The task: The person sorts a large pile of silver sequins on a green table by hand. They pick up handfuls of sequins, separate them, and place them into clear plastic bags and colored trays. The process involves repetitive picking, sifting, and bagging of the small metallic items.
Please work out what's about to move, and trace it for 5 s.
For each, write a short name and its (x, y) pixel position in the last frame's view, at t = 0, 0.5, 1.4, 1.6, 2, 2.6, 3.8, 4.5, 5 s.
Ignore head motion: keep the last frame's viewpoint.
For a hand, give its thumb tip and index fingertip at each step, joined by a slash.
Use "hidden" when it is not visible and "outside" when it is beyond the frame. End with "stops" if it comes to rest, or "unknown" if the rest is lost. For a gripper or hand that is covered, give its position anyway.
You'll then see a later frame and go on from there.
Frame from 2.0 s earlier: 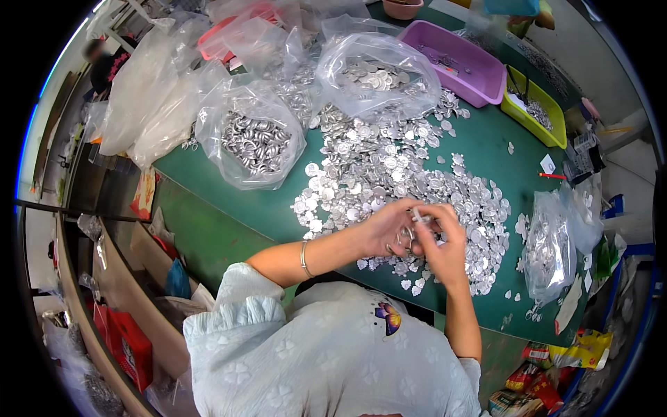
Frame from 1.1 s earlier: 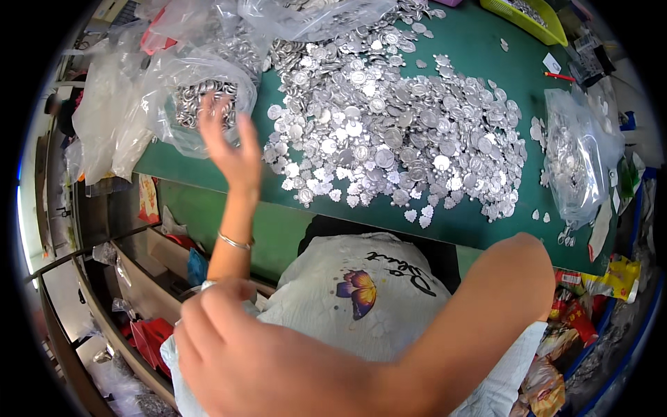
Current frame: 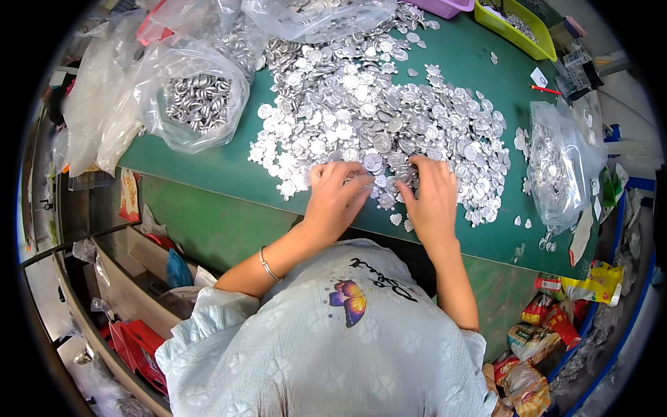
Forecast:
handful of silver sequins: hidden (460, 193) (487, 195) (480, 190) hidden hidden (507, 201) (488, 209) (502, 221)
left hand: (364, 194)/(369, 182) (377, 183)/(384, 163) (385, 148)/(384, 124) (406, 138)/(404, 120) (404, 135)/(402, 116) (429, 138)/(425, 124) (422, 165)/(426, 144) (437, 203)/(443, 196) (440, 199)/(446, 182)
right hand: (404, 184)/(413, 163) (469, 190)/(469, 179) (501, 186)/(496, 176) (467, 178)/(467, 173) (441, 173)/(461, 164) (458, 173)/(465, 167) (522, 191)/(516, 181) (477, 199)/(487, 205) (497, 203)/(491, 209)

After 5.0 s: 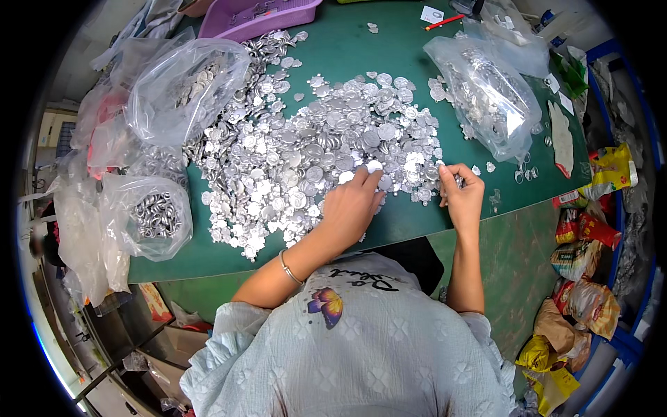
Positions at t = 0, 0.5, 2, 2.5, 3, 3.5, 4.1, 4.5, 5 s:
handful of silver sequins: hidden (385, 190) (393, 218) (400, 215) (446, 134) hidden hidden hidden hidden
handful of silver sequins: (457, 181) (452, 194) (449, 201) hidden hidden hidden hidden hidden hidden
left hand: (381, 195)/(379, 177) (390, 197)/(391, 178) (401, 200)/(411, 201) (404, 178)/(429, 187) (453, 109)/(463, 113) (493, 80)/(496, 83) (388, 194)/(403, 178) (388, 155)/(393, 127) (399, 210)/(411, 193)
right hand: (442, 167)/(440, 176) (460, 166)/(455, 170) (440, 192)/(444, 191) (396, 219)/(402, 200) (508, 128)/(523, 112) (528, 117)/(534, 112) (431, 176)/(444, 156) (406, 146)/(407, 125) (436, 164)/(437, 152)

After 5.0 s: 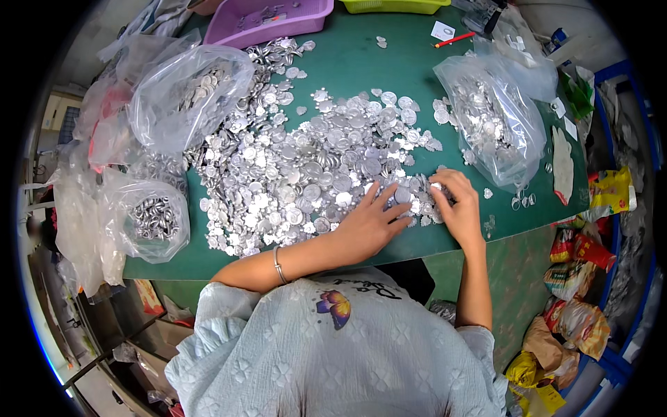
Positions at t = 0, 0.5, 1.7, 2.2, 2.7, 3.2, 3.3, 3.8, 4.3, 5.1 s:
handful of silver sequins: hidden hidden hidden (355, 102) hidden hidden hidden hidden hidden (344, 147)
left hand: (393, 230)/(407, 215) (386, 125)/(393, 111) (401, 124)/(399, 110) (361, 95)/(359, 100) (344, 132)/(344, 120) (334, 130)/(337, 118) (328, 127)/(329, 117) (324, 113)/(330, 107) (323, 87)/(326, 90) (334, 116)/(357, 127)
right hand: (433, 188)/(436, 176) (419, 146)/(421, 131) (412, 151)/(417, 134) (414, 156)/(419, 139) (417, 134)/(414, 127) (350, 127)/(370, 113) (340, 128)/(357, 114) (338, 116)/(345, 110) (375, 109)/(371, 107) (342, 112)/(349, 107)

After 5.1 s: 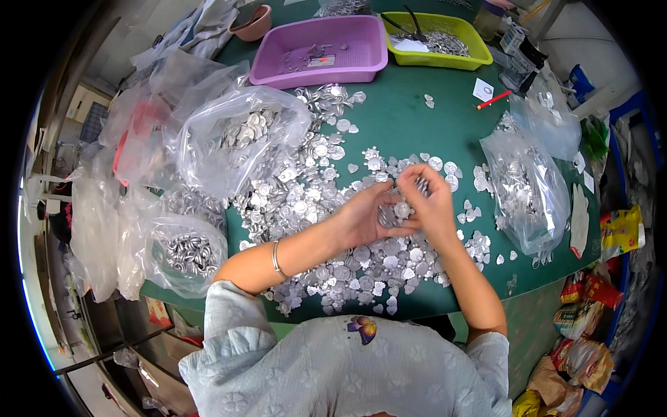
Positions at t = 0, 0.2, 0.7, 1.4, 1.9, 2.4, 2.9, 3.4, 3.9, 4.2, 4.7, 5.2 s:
handful of silver sequins: (393, 212) (386, 216) (337, 256) (352, 278) (370, 294) (350, 284) (330, 285) (312, 285) (310, 282) (299, 294) (305, 311) (317, 300)
handful of silver sequins: hidden hidden hidden hidden (417, 261) (418, 264) (416, 270) (376, 281) (342, 274) (367, 276) (357, 284) (364, 281)
left hand: (386, 181)/(406, 193) (387, 182)/(409, 192) (327, 219)/(352, 239) (361, 277)/(358, 266) (387, 298)/(386, 284) (359, 284)/(353, 271) (345, 258)/(333, 239) (323, 287)/(312, 273) (318, 282)/(308, 271) (316, 294)/(309, 290) (320, 312)/(324, 301) (326, 297)/(321, 288)
right hand: (399, 182)/(402, 175) (366, 224)/(380, 177) (406, 230)/(406, 207) (391, 240)/(390, 233) (416, 255)/(410, 250) (405, 268)/(410, 250) (416, 254)/(401, 250) (364, 282)/(362, 273) (331, 272)/(338, 266) (363, 270)/(359, 262) (348, 292)/(352, 279) (352, 286)/(355, 276)

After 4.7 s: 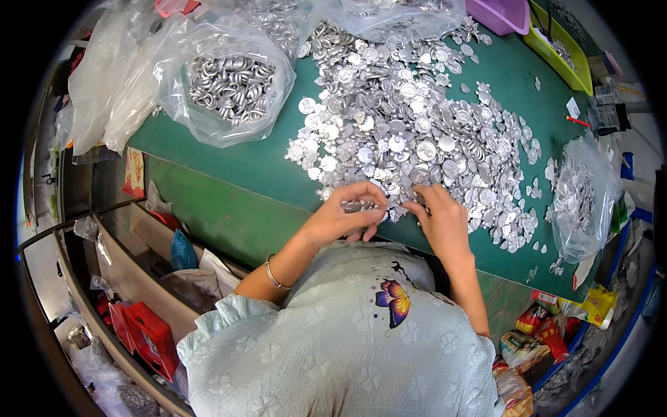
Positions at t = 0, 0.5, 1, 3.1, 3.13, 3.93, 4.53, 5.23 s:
handful of silver sequins: (357, 206) (369, 201) (377, 191) (397, 199) (398, 199) (408, 200) (420, 204) (455, 234)
handful of silver sequins: (421, 201) (431, 201) (457, 209) (445, 217) (446, 217) (473, 214) (557, 286) (536, 268)
left hand: (379, 214)/(386, 204) (381, 201)/(381, 188) (383, 194)/(382, 184) (420, 203)/(420, 204) (420, 203)/(420, 204) (431, 208)/(429, 206) (438, 208)/(436, 209) (474, 223)/(477, 223)
right hand: (407, 205)/(418, 193) (414, 201)/(422, 191) (468, 184)/(454, 191) (432, 205)/(434, 203) (432, 205)/(434, 203) (463, 201)/(462, 198) (562, 275)/(559, 273) (550, 255)/(537, 252)

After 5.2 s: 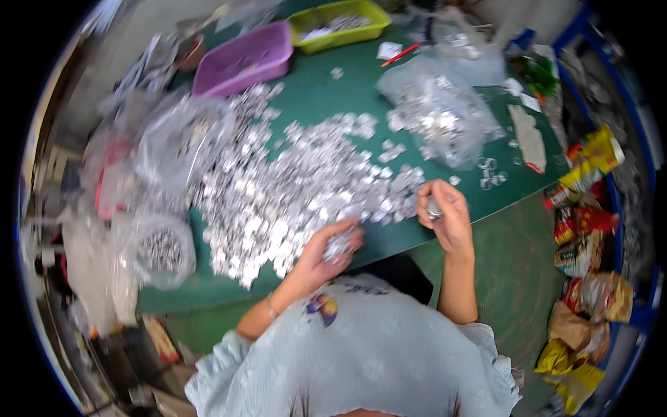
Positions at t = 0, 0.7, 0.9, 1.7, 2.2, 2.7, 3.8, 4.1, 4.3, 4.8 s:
handful of silver sequins: (339, 246) (350, 234) (349, 227) hidden hidden hidden hidden hidden hidden hidden
left hand: (344, 227)/(354, 223) (346, 210)/(361, 206) (341, 205)/(354, 201) (442, 90)/(446, 80) (326, 213)/(326, 192) (345, 224)/(346, 203) (302, 228)/(298, 212) (305, 220)/(302, 202) (308, 224)/(306, 209) (338, 220)/(339, 206)
right hand: (435, 185)/(421, 195) (350, 237)/(349, 204) (371, 222)/(370, 191) (395, 205)/(407, 180) (375, 214)/(377, 193) (390, 190)/(390, 185) (356, 187)/(357, 176) (325, 217)/(317, 196) (336, 206)/(331, 188) (360, 235)/(357, 214)

